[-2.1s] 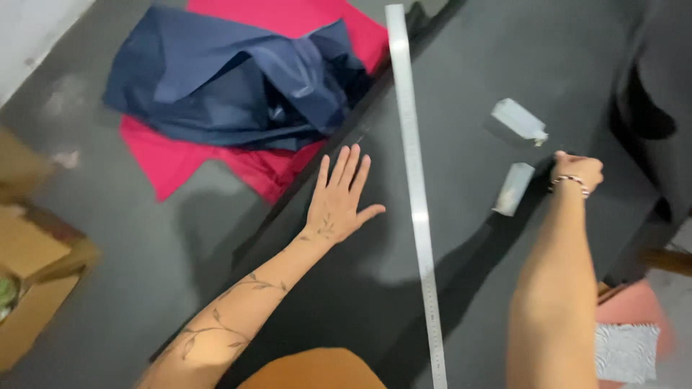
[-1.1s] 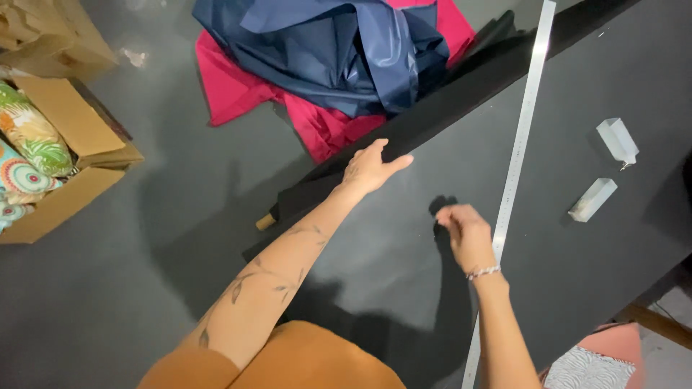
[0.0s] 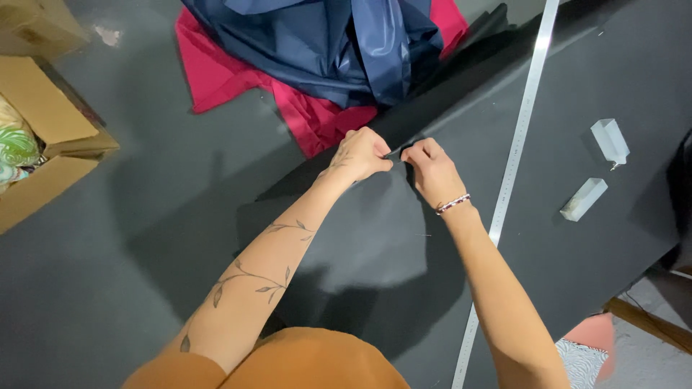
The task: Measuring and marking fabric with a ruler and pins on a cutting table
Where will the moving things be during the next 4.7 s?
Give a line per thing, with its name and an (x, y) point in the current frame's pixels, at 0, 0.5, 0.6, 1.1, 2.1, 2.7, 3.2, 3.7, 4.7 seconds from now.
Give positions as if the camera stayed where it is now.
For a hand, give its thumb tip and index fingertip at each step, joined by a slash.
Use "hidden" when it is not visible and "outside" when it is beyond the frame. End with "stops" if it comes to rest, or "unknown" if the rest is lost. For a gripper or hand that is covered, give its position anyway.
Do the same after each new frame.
large black fabric sheet: (508, 205) (513, 204) (512, 204) (511, 202) (500, 204) (487, 207) (482, 213) (484, 211) (485, 218)
left hand: (392, 166)/(389, 150) (387, 167)/(387, 150) (381, 171)/(385, 150) (381, 171)/(390, 150) (311, 231)/(297, 210) (279, 246)/(277, 227) (273, 249)/(273, 231) (277, 245)/(279, 236) (289, 240)/(290, 234)
right hand: (411, 158)/(405, 160) (405, 159)/(403, 166) (403, 156)/(401, 165) (399, 163)/(399, 165) (395, 255)/(396, 247) (414, 274)/(420, 277) (314, 235)/(322, 230) (299, 231)/(306, 232) (302, 232)/(307, 231)

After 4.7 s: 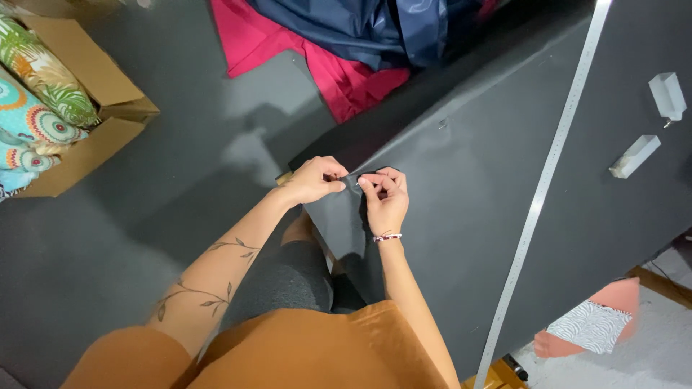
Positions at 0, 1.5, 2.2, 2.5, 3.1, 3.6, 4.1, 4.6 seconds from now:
left hand: (344, 189)/(345, 183) (344, 183)/(344, 168) (343, 184)/(344, 170) (341, 184)/(344, 170) (333, 186)/(335, 167) (343, 189)/(346, 169) (343, 185)/(346, 165) (334, 188)/(333, 169)

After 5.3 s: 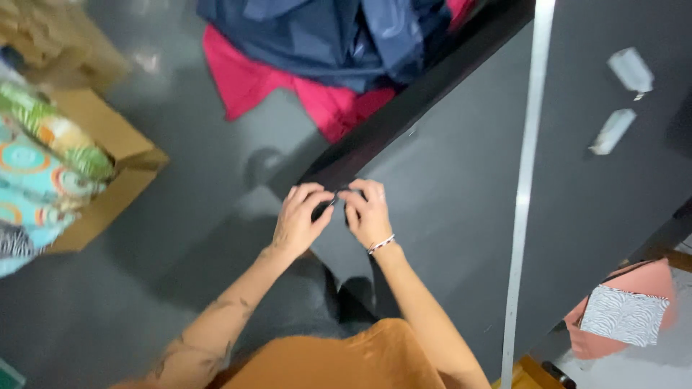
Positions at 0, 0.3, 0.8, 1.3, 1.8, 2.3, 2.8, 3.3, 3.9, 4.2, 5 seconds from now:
long metal ruler: (528, 157) (528, 157) (528, 157) (528, 157) (528, 157) (528, 157) (528, 157) (528, 157) (517, 230) (585, 259) (676, 201)
large black fabric sheet: (514, 162) (553, 158) (505, 187) (505, 187) (471, 177) (508, 163) (526, 167) stops
left hand: (329, 206)/(332, 196) (343, 217)/(345, 196) (381, 276)/(387, 244) (425, 349)/(402, 319) (401, 329)/(389, 333) (410, 343)/(393, 338) (446, 388)/(435, 384) outside (505, 379)/(492, 367) outside/(615, 373) outside
right hand: (350, 198)/(341, 195) (355, 200)/(350, 189) (463, 355)/(457, 347) outside outside (565, 372)/(559, 366) (590, 324)/(584, 321) (582, 318)/(575, 317) (583, 322)/(577, 319) (647, 353)/(608, 336) outside

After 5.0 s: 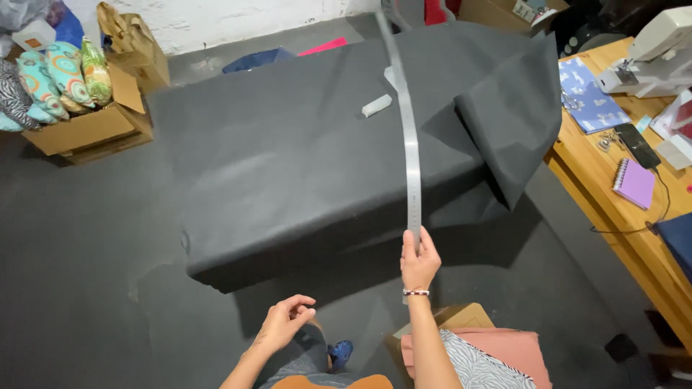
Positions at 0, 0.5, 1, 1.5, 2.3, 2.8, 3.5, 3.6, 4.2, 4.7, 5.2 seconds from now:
long metal ruler: (411, 151) (434, 144) (453, 126) stops
translucent pin box base: (376, 105) (376, 105) (376, 105) (376, 105) (384, 101) (385, 101) (383, 95) (384, 94) (366, 94) (376, 109) (407, 124)
translucent pin box lid with tab: (390, 77) (390, 77) (390, 77) (390, 77) (390, 77) (390, 77) (390, 77) (390, 77) (388, 91) (394, 91) (420, 128)
left hand: (311, 311)/(316, 305) (339, 257)/(344, 254) (357, 175)/(361, 177) (376, 141)/(378, 143) (382, 113)/(381, 97) (384, 111)/(383, 100) (388, 102)/(386, 90) (388, 101)/(384, 90) (371, 101)/(365, 93) (377, 118)/(377, 107) (413, 137)/(409, 113)
right hand: (407, 233)/(410, 226) (437, 214)/(438, 214) (453, 177)/(461, 173) (424, 114)/(424, 115) (405, 102)/(402, 99) (404, 107)/(410, 107) (393, 90)/(390, 91) (393, 83)/(391, 82) (397, 91)/(389, 80) (400, 91)/(395, 82) (419, 127)/(418, 116)

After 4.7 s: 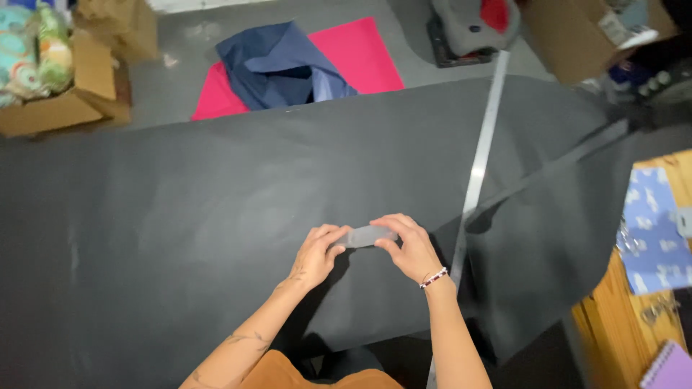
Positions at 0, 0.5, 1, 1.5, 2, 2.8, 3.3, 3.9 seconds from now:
long metal ruler: (468, 211) (468, 211) (468, 211) (468, 211) (468, 211) (468, 211) (468, 211) (507, 219)
translucent pin box base: (346, 239) (374, 297) (443, 356) outside outside stops
translucent pin box lid with tab: (370, 236) (392, 300) (451, 369) outside outside stops
metal scissors: (627, 239) (627, 239) (627, 239) (627, 239) (627, 239) (622, 232) (485, 314) (520, 332)
left hand: (345, 250)/(350, 232) (379, 314)/(386, 267) (443, 360)/(459, 330) (393, 325)/(398, 298) (392, 321)/(398, 297) (395, 327)/(401, 304) (395, 325)/(402, 300) (382, 335)/(402, 304)
right hand: (376, 244)/(372, 228) (389, 310)/(392, 291) (439, 369)/(454, 353) outside (620, 311)/(621, 305) (613, 253)/(615, 254) (462, 323)/(474, 336) (504, 347)/(511, 365)

